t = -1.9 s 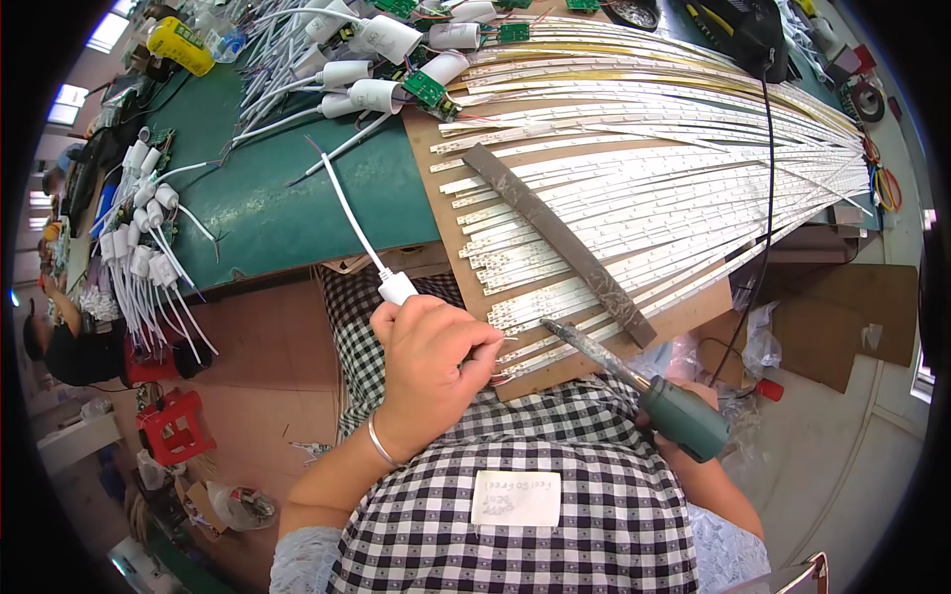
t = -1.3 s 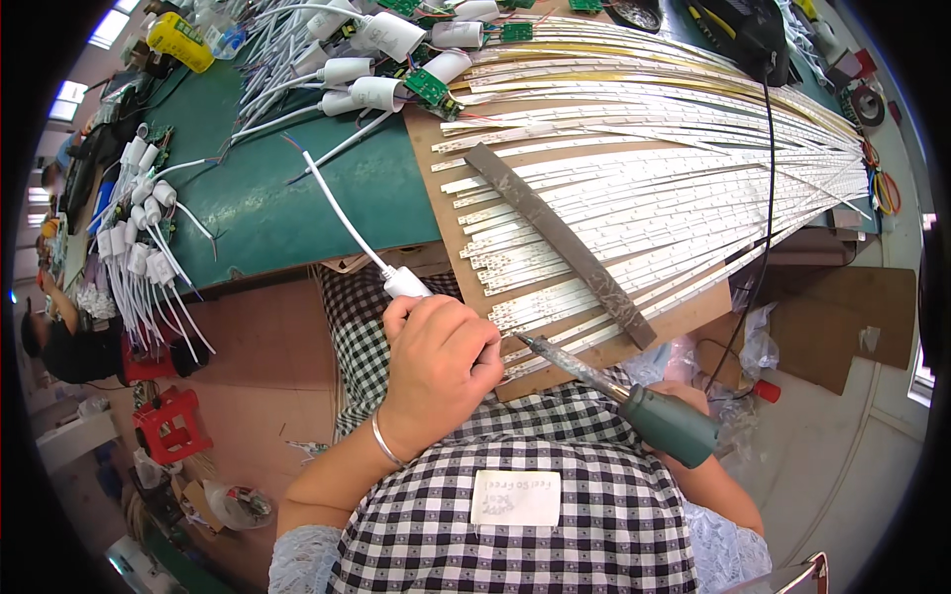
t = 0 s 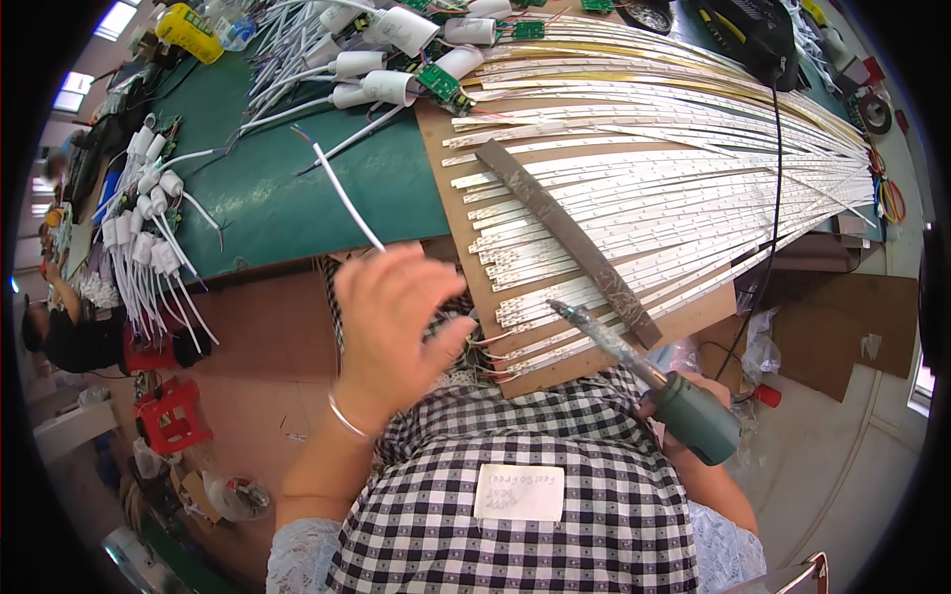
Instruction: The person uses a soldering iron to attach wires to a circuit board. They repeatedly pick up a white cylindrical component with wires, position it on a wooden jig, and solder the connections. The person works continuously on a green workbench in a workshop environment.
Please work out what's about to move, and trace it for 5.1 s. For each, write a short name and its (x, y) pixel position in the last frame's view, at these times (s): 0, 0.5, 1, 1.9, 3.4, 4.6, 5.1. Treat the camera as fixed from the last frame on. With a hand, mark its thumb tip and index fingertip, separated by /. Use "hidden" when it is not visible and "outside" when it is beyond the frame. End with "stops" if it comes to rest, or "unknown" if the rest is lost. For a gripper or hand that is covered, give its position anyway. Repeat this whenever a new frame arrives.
green-handled soldering iron: (667, 391) (673, 380) (680, 375) (680, 379) (640, 401) (628, 398) (646, 395)
white cylindrical wired component: (401, 270) (437, 349) (437, 349) (437, 349) hidden hidden hidden
white cylindrical wired component: (406, 28) (406, 28) (403, 31) hidden (408, 275) stops
left hand: (472, 321)/(454, 286) (393, 262)/(377, 245) (429, 106)/(425, 93) (336, 2)/outside (482, 342)/(490, 329) stops
right hand: (652, 435)/(659, 404) (667, 419)/(657, 389) (679, 423)/(655, 390) (674, 420)/(653, 398) (646, 444)/(648, 407) (629, 461)/(644, 392) (640, 451)/(640, 401)

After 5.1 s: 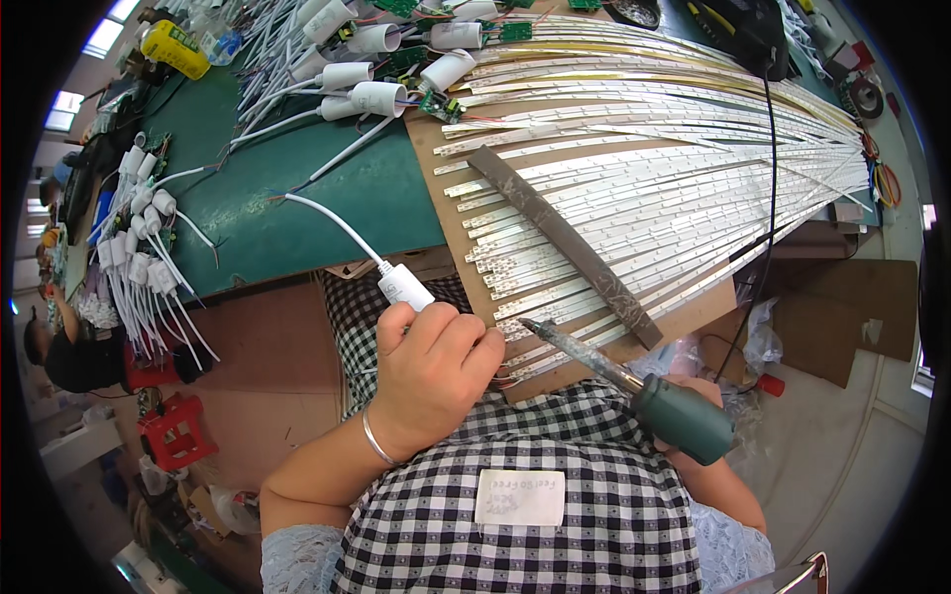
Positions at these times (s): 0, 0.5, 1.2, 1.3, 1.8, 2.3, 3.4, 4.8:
left hand: (481, 353)/(491, 339) (478, 352)/(491, 336) (477, 353)/(494, 341) (477, 353)/(494, 342) (478, 354)/(492, 342) (477, 349)/(488, 340) (492, 337)/(491, 336) (494, 338)/(493, 335)
right hand: (645, 451)/(644, 401) (646, 446)/(645, 406) (647, 455)/(646, 402) (648, 455)/(649, 398) (647, 439)/(644, 398) (647, 442)/(643, 401) (651, 436)/(655, 394) (654, 442)/(657, 386)

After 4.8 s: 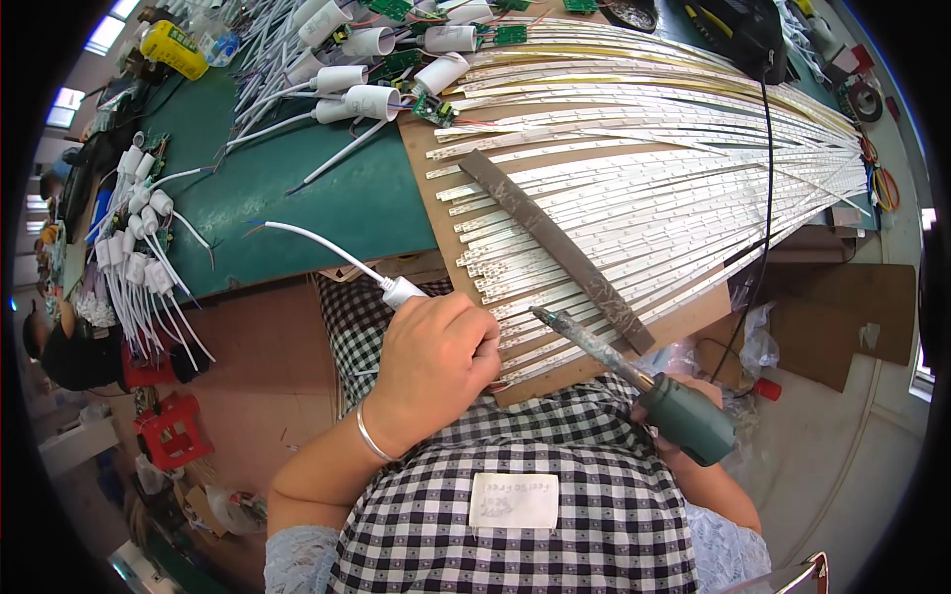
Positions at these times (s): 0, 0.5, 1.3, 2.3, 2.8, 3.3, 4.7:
green-handled soldering iron: (657, 392) (659, 393) (667, 390) (673, 359) (691, 330) (691, 351) (665, 360)
white cylindrical wired component: (403, 296) (403, 297) (406, 309) (452, 314) stops
white cylindrical wired component: (371, 101) (371, 101) (371, 101) (371, 101) (360, 206) (377, 208) (376, 350)
left hand: (485, 342)/(484, 339) (485, 341)/(483, 338) (486, 356)/(480, 351) (417, 151)/(440, 123) (420, 254)/(441, 237) (464, 289)/(481, 271) (461, 383)/(460, 376)
right hand: (647, 447)/(651, 391) (650, 447)/(647, 407) (659, 437)/(652, 407) (668, 426)/(657, 357) (696, 394)/(665, 333) (694, 411)/(658, 351) (667, 415)/(652, 366)

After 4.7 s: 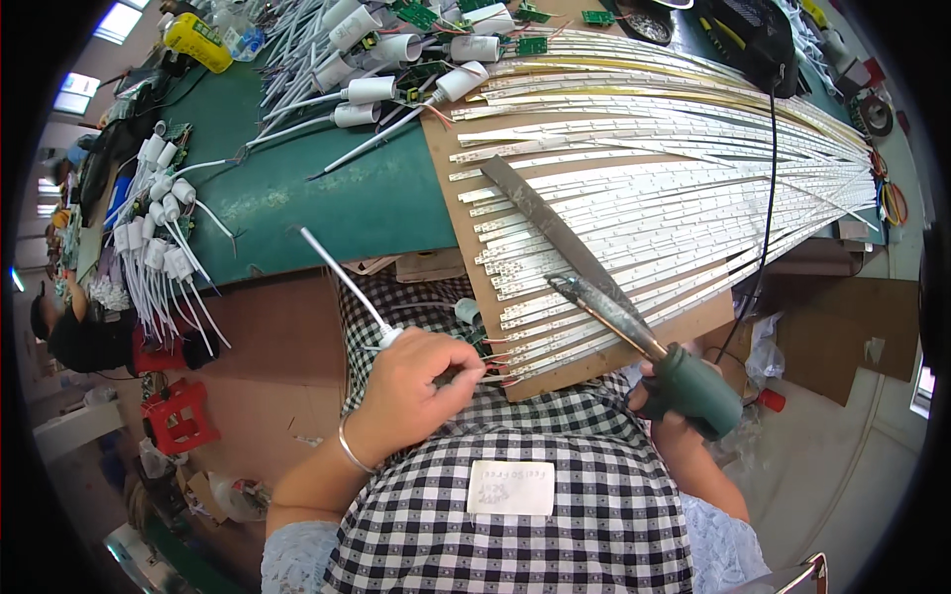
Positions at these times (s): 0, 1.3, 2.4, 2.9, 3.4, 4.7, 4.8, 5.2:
green-handled soldering iron: (667, 362) (647, 394) (622, 402) (623, 403) (623, 403) (642, 400) stops
left hand: (473, 376)/(472, 369) (490, 343)/(492, 338) (488, 347)/(500, 333) (483, 346)/(498, 333) (484, 346)/(498, 334) (482, 346)/(496, 333) (482, 345)/(495, 334) (485, 351)/(494, 342)
right hand: (667, 415)/(655, 368) (638, 438)/(638, 406) (619, 452)/(626, 402) (623, 461)/(624, 411) (619, 467)/(626, 397) (635, 451)/(633, 406) stops

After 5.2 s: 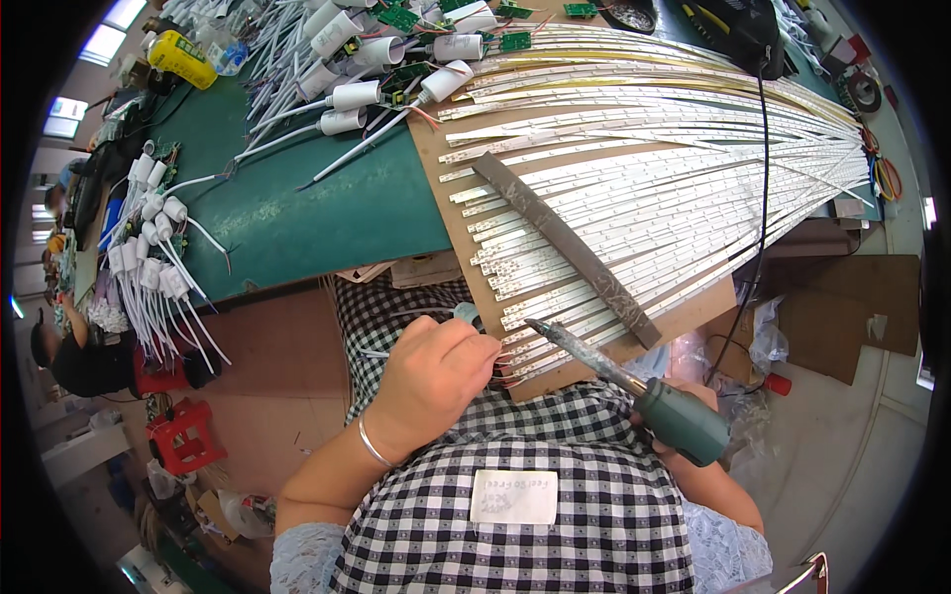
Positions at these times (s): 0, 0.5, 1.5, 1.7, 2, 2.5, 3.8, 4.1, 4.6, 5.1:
green-handled soldering iron: (651, 396) (653, 393) (644, 401) (642, 401) (643, 402) (630, 401) (640, 394) (639, 393) (635, 396) (653, 392)
right hand: (647, 449)/(642, 406) (647, 445)/(644, 410) (653, 426)/(641, 397) (649, 427)/(641, 398) (644, 451)/(644, 409) (636, 462)/(643, 396) (642, 452)/(643, 410) (646, 444)/(639, 405) stops

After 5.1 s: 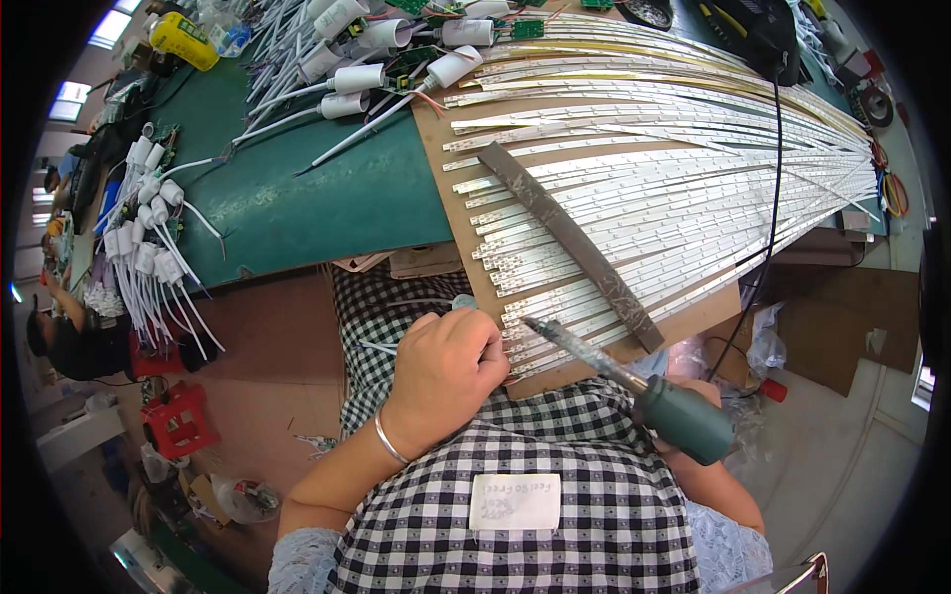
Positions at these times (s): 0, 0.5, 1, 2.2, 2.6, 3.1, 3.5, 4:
green-handled soldering iron: (652, 395) (657, 390) (662, 390) (697, 357) stops
white cylindrical wired component: (455, 65) (455, 65) (455, 65) (455, 65) (434, 80) stops
left hand: (491, 345)/(486, 347) (490, 346)/(487, 346) (496, 365)/(494, 363) (456, 304)/(455, 287) (358, 154)/(353, 147) (407, 122)/(421, 116) (417, 115)/(422, 108) (416, 86)/(416, 84)
right hand: (644, 449)/(645, 394) (654, 443)/(648, 405) (650, 440)/(652, 407) (688, 416)/(673, 363) (707, 408)/(673, 350) (704, 419)/(673, 353) (705, 416)/(675, 351) (698, 419)/(666, 357)

